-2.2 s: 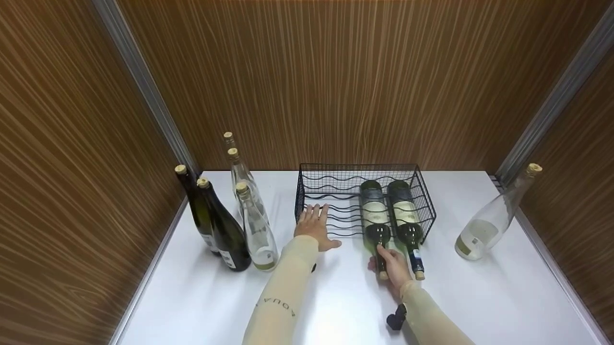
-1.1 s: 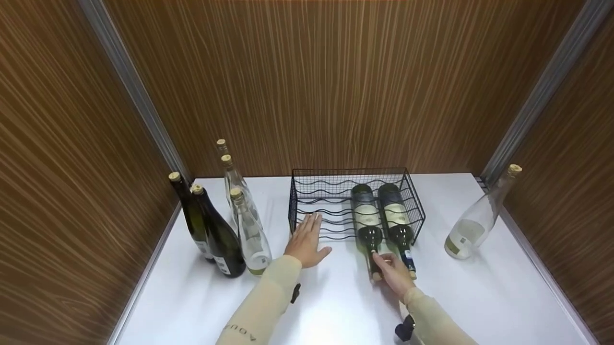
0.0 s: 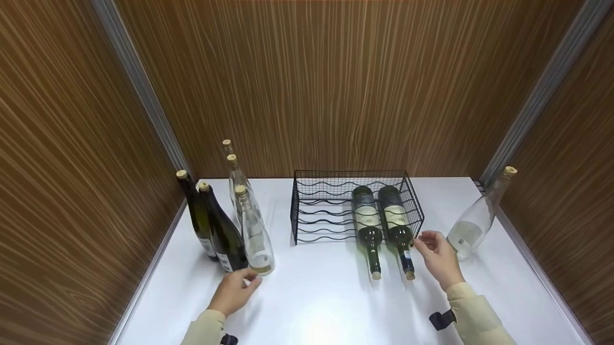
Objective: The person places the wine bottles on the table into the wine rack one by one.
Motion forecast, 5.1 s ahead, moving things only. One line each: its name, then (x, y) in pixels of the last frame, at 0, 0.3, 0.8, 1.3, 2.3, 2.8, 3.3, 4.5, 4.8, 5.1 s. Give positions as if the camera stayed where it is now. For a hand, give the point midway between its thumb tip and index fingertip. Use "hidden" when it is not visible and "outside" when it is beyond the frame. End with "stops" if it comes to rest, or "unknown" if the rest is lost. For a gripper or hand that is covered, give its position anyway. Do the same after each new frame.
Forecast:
tall tapered dark green wine bottle: (226, 237) (226, 237) (226, 237) (224, 236) (228, 256) (246, 260) (247, 259) (294, 260) (300, 262) (307, 264)
left hand: (267, 273) (241, 263) (231, 240) (229, 232) (235, 253) (251, 257) (261, 262) (289, 274) (293, 274) (297, 275)

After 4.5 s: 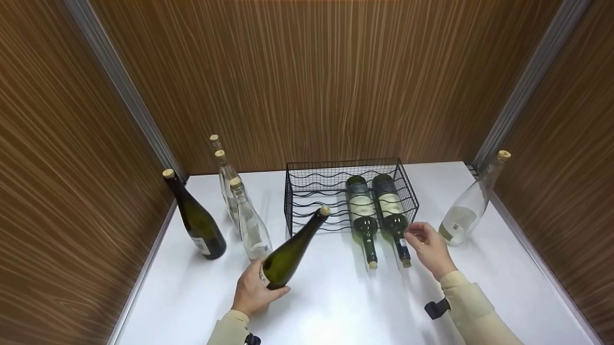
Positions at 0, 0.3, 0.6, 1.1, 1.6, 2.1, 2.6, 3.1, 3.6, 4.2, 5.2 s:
tall tapered dark green wine bottle: (290, 255) (296, 256) (303, 258) (316, 272) (322, 272) (325, 271) (328, 275) (332, 271) (339, 262) (344, 255) (338, 242)
left hand: (285, 269) (290, 269) (293, 269) (307, 274) (315, 273) (317, 270) (320, 273) (319, 260) (308, 233) (316, 213) (319, 221)
right hand: (412, 228) (412, 226) (414, 224) (405, 218) (361, 251) (347, 267) (347, 275) (353, 278) (359, 275) (358, 269) (341, 250)

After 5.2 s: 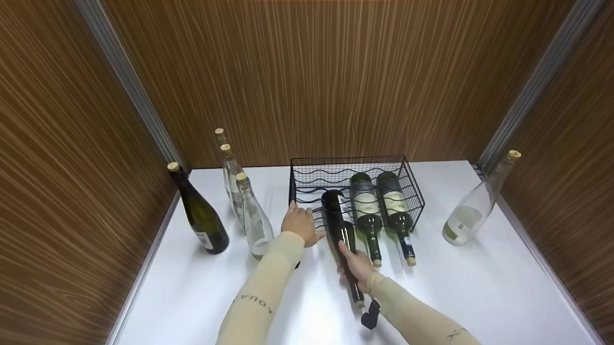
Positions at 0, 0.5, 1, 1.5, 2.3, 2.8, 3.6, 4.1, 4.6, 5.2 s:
tall tapered dark green wine bottle: (342, 240) (338, 230) (337, 225) (338, 221) stops
right hand: (345, 247) (339, 237) (340, 231) (341, 228) (346, 235) stops

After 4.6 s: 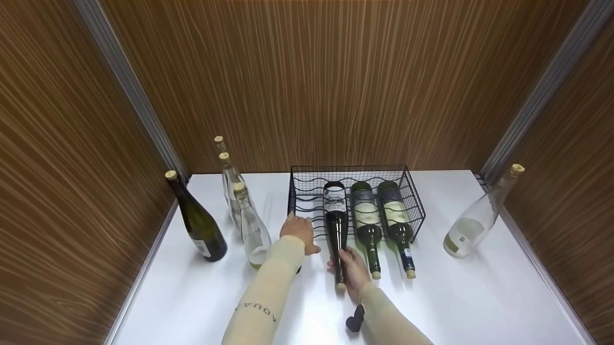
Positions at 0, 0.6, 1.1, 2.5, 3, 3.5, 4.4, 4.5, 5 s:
left hand: (319, 231) (320, 231) (320, 228) (232, 242) (184, 202) (194, 192) (207, 203) (208, 204) (211, 209)
right hand: (344, 245) (344, 245) (342, 248) (414, 198) (428, 190) (422, 194) (421, 205) stops

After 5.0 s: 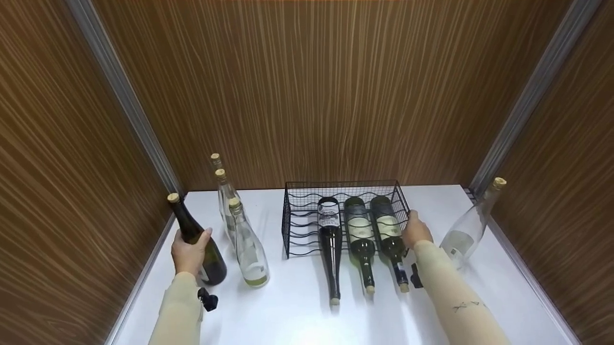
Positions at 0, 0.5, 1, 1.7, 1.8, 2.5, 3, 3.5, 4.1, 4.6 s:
tall tapered dark green wine bottle: (201, 246) (206, 252) (215, 263) (232, 278) (236, 279) (271, 281) (283, 273) (293, 265) stops
left hand: (207, 225) (211, 230) (221, 242) (240, 256) (243, 258) (282, 261) (295, 258) (305, 252) (306, 255) (305, 273)

